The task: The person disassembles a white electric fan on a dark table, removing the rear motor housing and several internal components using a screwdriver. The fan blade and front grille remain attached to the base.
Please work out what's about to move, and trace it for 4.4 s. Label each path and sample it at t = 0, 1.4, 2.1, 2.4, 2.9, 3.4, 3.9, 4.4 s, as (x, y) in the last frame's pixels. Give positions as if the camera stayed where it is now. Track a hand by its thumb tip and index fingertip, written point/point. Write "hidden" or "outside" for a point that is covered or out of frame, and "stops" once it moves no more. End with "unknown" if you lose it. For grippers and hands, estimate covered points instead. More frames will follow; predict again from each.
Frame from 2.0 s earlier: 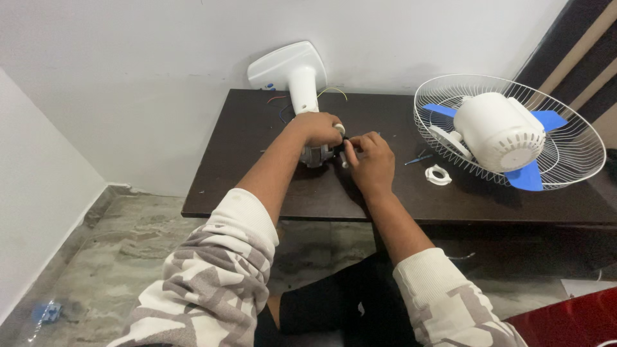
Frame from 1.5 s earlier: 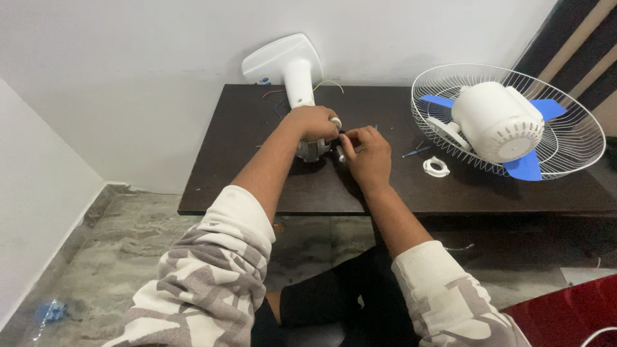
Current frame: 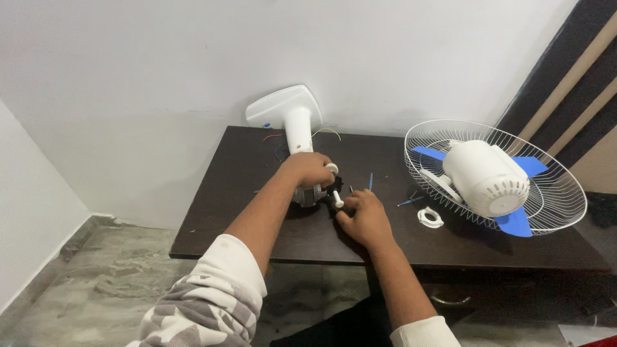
left hand: (322, 186)/(327, 176) (321, 186)/(328, 172) (322, 183)/(324, 174) (321, 184)/(324, 173) (321, 185)/(324, 175) (321, 186)/(325, 174) (327, 182)/(334, 169) (341, 187)/(333, 171)
right hand: (340, 213)/(342, 207) (378, 177)/(381, 168) (383, 185)/(385, 182) (376, 187)/(380, 186) (368, 189)/(371, 185) (372, 191)/(375, 184) (377, 191)/(382, 187) (358, 198)/(373, 200)

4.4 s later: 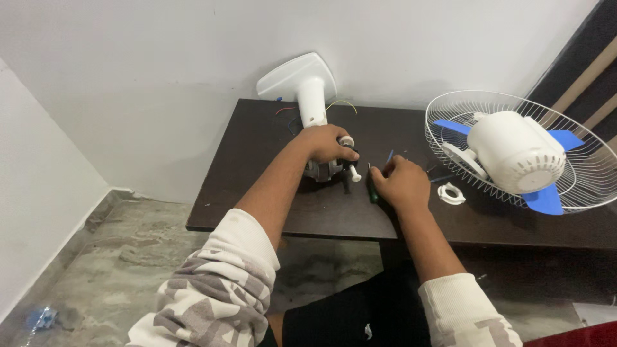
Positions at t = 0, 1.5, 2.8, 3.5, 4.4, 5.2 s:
green-handled screwdriver: (371, 187) (359, 188) (354, 190) (354, 189) (353, 181) (350, 185)
right hand: (372, 172)/(388, 174) (372, 190)/(371, 210) (358, 197)/(367, 202) (353, 193)/(364, 199) (357, 182)/(364, 191) (351, 189)/(359, 191)

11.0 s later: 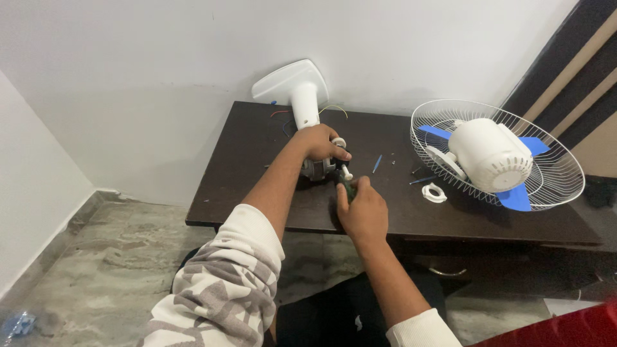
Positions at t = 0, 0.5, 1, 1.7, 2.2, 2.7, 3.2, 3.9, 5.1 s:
right hand: (341, 187)/(355, 189) (344, 188)/(354, 189) (349, 185)/(355, 187) (337, 193)/(345, 188) (338, 175)/(353, 162) (341, 171)/(358, 153) (342, 173)/(359, 151) stops

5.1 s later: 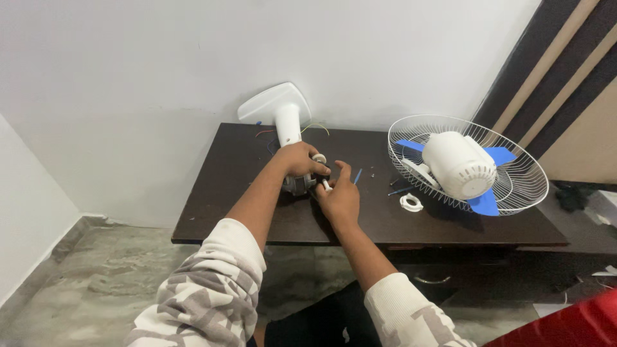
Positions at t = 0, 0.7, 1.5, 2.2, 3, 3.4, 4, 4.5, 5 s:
right hand: (321, 186)/(339, 162) (318, 189)/(344, 162) (322, 193)/(332, 179) (344, 187)/(345, 183) (366, 187)/(372, 177) (365, 194)/(374, 180) (357, 189)/(373, 173) (355, 188)/(370, 171) (359, 187)/(371, 176)

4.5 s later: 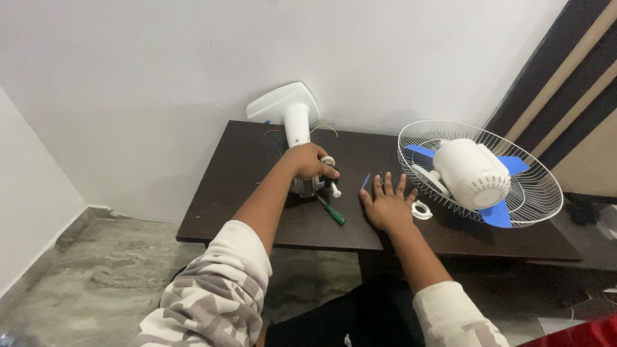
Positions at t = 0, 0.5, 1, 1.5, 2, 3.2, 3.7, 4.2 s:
right hand: (363, 192)/(379, 175) (367, 191)/(380, 181) (365, 191)/(380, 177) (364, 191)/(381, 175) (364, 188)/(384, 171) outside outside outside

